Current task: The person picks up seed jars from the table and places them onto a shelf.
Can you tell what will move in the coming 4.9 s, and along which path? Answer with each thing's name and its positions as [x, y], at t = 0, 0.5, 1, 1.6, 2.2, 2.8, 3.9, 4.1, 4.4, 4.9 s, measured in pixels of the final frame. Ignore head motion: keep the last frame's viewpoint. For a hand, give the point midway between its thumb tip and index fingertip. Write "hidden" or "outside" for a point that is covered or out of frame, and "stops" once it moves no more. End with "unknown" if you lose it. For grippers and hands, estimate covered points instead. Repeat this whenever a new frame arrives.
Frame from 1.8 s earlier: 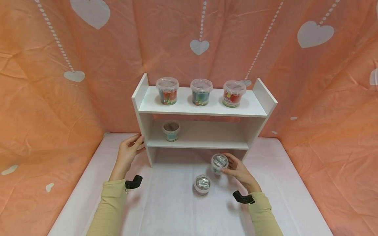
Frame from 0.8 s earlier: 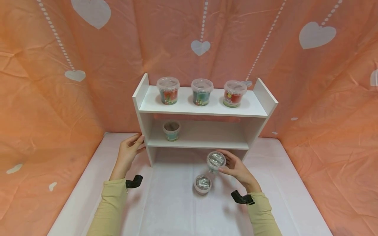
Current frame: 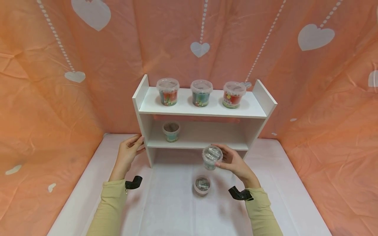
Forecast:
small clear seed jar with teal label: [212, 157] [207, 144] [202, 139] [202, 136] [201, 134] stops
right hand: [211, 155] [206, 140] [202, 135] [201, 132] [201, 130] [200, 129] [205, 130] [208, 132] [212, 137] [216, 150]

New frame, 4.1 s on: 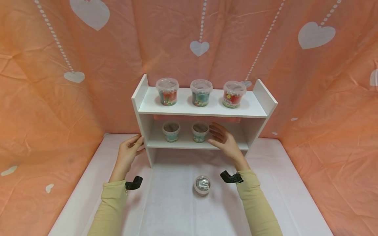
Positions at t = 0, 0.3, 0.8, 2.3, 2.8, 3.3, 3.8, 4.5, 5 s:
right hand: [209, 132] [212, 137] [216, 150] [208, 176] [205, 179] [203, 182] stops

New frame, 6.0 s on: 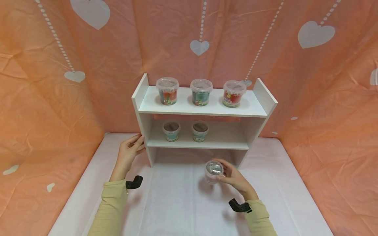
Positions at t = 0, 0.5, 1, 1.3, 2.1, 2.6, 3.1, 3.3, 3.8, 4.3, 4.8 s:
small clear seed jar with pink label: [214, 172] [220, 162] [222, 151] [223, 146] [225, 135] [225, 132] stops
right hand: [212, 169] [218, 159] [220, 148] [222, 142] [225, 131] [225, 128] [224, 128] [224, 128] [224, 128] [225, 127] [228, 130]

